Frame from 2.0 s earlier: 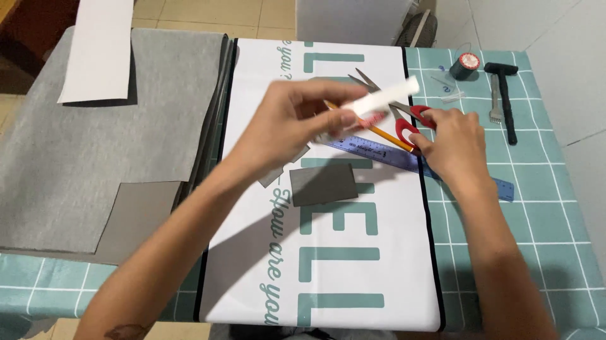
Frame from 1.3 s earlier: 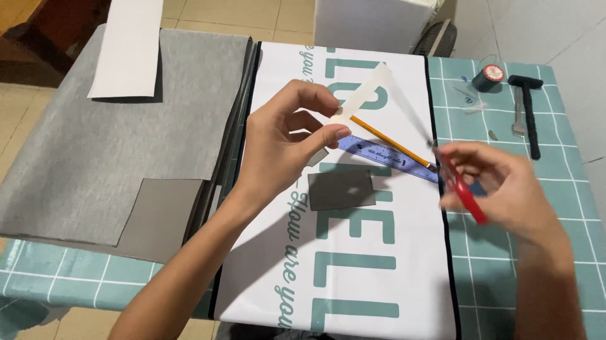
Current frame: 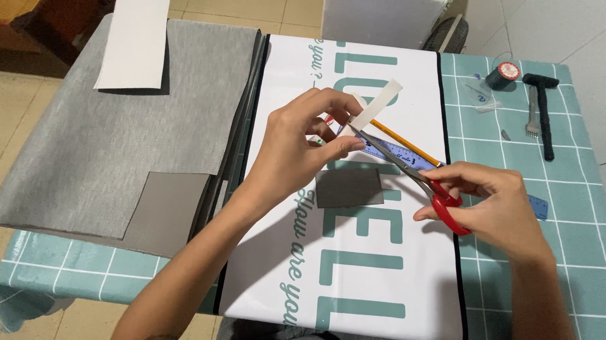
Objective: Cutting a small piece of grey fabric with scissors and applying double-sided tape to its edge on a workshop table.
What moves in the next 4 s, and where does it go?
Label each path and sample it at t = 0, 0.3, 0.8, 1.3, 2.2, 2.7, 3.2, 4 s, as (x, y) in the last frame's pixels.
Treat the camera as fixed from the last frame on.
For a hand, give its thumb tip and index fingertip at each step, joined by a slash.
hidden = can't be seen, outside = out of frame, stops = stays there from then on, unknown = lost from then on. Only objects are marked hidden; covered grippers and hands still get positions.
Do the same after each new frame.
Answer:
red-handled scissors: (415, 176) (416, 177) (415, 178) (440, 160) (425, 110) (425, 110) (429, 123) (412, 262)
roll of double-sided tape: (329, 132) (331, 134) (332, 134) (350, 133) (347, 105) (298, 95) (303, 99) (303, 99)
wider white tape strip: (377, 104) (378, 107) (381, 106) (364, 100) (375, 132) (385, 138) (386, 151) (399, 153)
left hand: (364, 143)/(360, 118) (367, 147)/(361, 123) (365, 146)/(363, 119) (360, 156)/(367, 103) (348, 125)/(349, 98) (302, 110)/(308, 117) (384, 165)/(378, 160) (399, 179)/(393, 166)
right hand: (415, 223)/(423, 179) (419, 226)/(424, 182) (415, 224)/(422, 186) (432, 211)/(446, 171) (381, 147)/(406, 123) (392, 150)/(410, 127) (393, 166)/(409, 147) (388, 318)/(388, 257)

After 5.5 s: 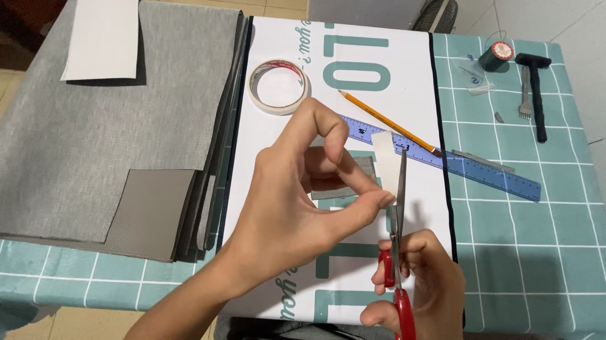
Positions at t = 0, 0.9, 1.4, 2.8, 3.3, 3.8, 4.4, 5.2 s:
red-handled scissors: (397, 250) (395, 250) (398, 253) (394, 252) (396, 254) (413, 253) (400, 258) (398, 259)
wider white tape strip: (386, 164) (385, 163) (388, 165) (375, 168) (383, 167) (423, 172) (401, 180) (396, 184)
left hand: (390, 197)/(332, 167) (386, 195)/(323, 178) (385, 200)/(321, 181) (372, 197)/(312, 190) (380, 199)/(316, 192) (383, 172)/(367, 188) (395, 182)/(390, 183) (391, 182)/(383, 191)
right hand: (359, 315)/(383, 255) (371, 324)/(383, 260) (368, 328)/(388, 265) (358, 318)/(385, 271) (354, 311)/(382, 269) (364, 301)/(395, 267) (353, 311)/(385, 269) (352, 305)/(380, 275)

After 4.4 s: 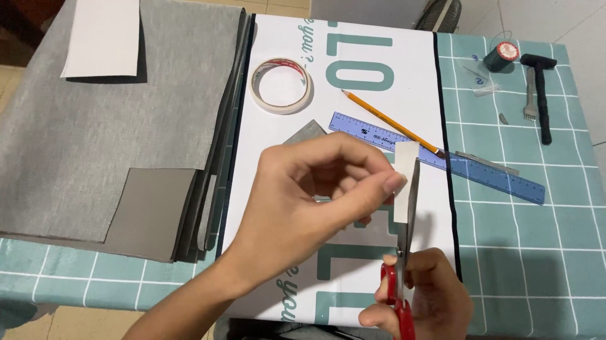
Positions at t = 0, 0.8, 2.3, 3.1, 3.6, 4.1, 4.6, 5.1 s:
red-handled scissors: (401, 259) (400, 260) (397, 263) (399, 269) (459, 286) (438, 288) (416, 289) (412, 279)
wider white tape strip: (405, 181) (401, 185) (394, 196) (395, 205) (387, 202) (393, 230) (405, 233) (410, 230)
left hand: (400, 184)/(394, 184) (396, 184)/(387, 192) (393, 189)/(386, 201) (396, 195)/(385, 210) (387, 196)/(370, 208) (396, 223)/(380, 237) (408, 228)/(390, 236) (409, 224)/(395, 235)
right hand: (354, 312)/(386, 270) (353, 306)/(382, 276) (349, 314)/(386, 287) (381, 328)/(376, 275) (403, 277)/(407, 315) unknown

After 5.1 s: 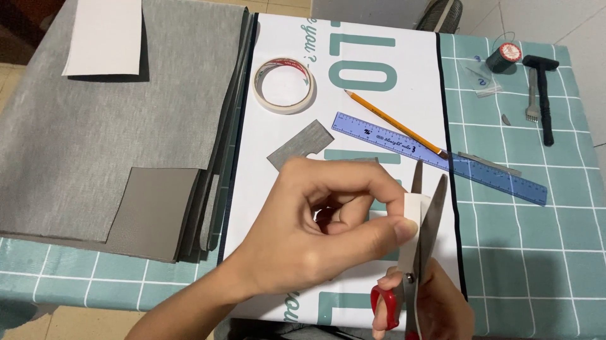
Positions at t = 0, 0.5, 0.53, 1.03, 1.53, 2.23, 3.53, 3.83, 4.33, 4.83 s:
red-handled scissors: (412, 278) (407, 273) (407, 273) (405, 271) (444, 276) (488, 300) (495, 203) stops
wider white tape strip: (411, 229) (408, 227) (408, 227) (405, 222) (389, 68) (416, 69) (375, 39) (344, 18) (362, 101) (354, 108)
narrow white tape strip: hidden hidden hidden hidden (434, 217) (417, 222) (394, 267) (410, 228) (405, 165) (372, 165)
small grey fabric rectangle: (353, 183) (353, 183) (353, 183) (353, 183) (353, 183) (353, 183) (353, 183) (353, 183) (354, 176) (359, 201)
left hand: (410, 223)/(395, 234) (406, 220)/(390, 237) (405, 219)/(389, 236) (399, 220)/(384, 237) (418, 210)/(395, 71) (419, 223)/(414, 78) (403, 258)/(375, 54) (379, 191)/(361, 58) (341, 178)/(361, 112) (351, 198)/(351, 109)
right hand: (391, 323)/(381, 288) (392, 317)/(380, 292) (392, 315)/(380, 293) (376, 324)/(382, 302) (472, 337)/(417, 305) (478, 315)/(439, 317) (406, 285)/(392, 281) (425, 245)/(417, 246) (412, 189)/(412, 180) (388, 171)/(382, 177)

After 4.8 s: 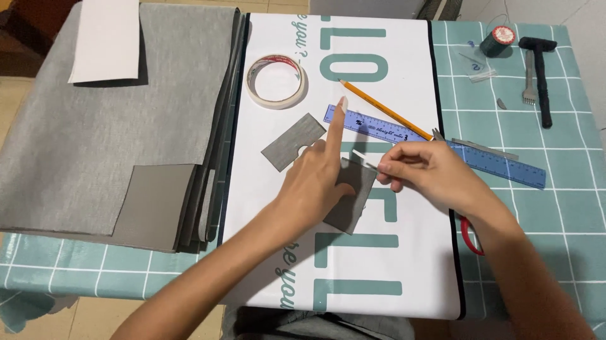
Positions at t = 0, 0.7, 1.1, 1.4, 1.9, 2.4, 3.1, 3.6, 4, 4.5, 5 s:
wider white tape strip: (344, 103) (335, 94) (326, 80) (326, 79) (330, 78) (335, 83) (338, 85) (340, 88) (342, 90) (339, 89) (344, 91)
narrow white tape strip: (365, 160) (367, 127) (397, 113) (369, 164) (376, 160) stops
small grey fabric rectangle: (347, 195) (348, 196) (343, 178) (348, 184) (353, 181) (356, 178) stops
left hand: (346, 194)/(340, 104) (344, 188)/(330, 96) (352, 165)/(319, 88) (361, 159)/(327, 83) (362, 161)/(332, 85) (363, 162)/(338, 89) (364, 162)/(341, 92) (365, 163)/(343, 95) (364, 162)/(344, 98) (360, 157)/(342, 97) (363, 160)/(346, 101)
right hand: (381, 165)/(376, 171) (367, 195)/(378, 141) (383, 164)/(397, 137) (387, 173)/(387, 179) (394, 170)/(391, 174) (396, 173)/(398, 179) (397, 175)/(398, 180) (397, 176)/(399, 180) (397, 175)/(400, 181) (399, 174)/(400, 180) (396, 175)/(396, 176)

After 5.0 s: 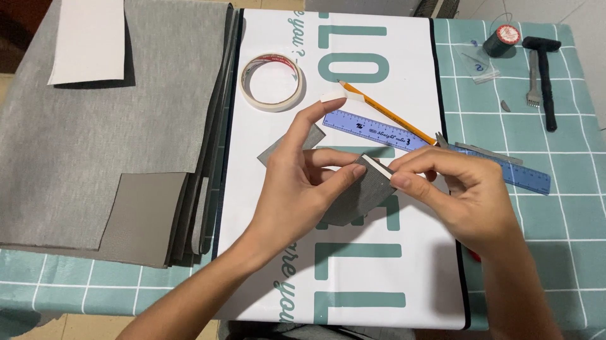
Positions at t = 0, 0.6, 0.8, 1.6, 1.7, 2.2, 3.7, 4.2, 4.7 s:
wider white tape strip: (342, 94) (343, 97) (345, 99) (347, 99) (349, 99) (351, 101) (352, 102) (354, 103) (347, 96)
left hand: (362, 167)/(344, 104) (367, 168)/(347, 104) (366, 166)/(350, 106) (364, 171)/(350, 102) (366, 171)/(351, 102) (368, 173)/(352, 102) (367, 174)/(353, 104) (369, 172)/(356, 106) (359, 164)/(346, 99)

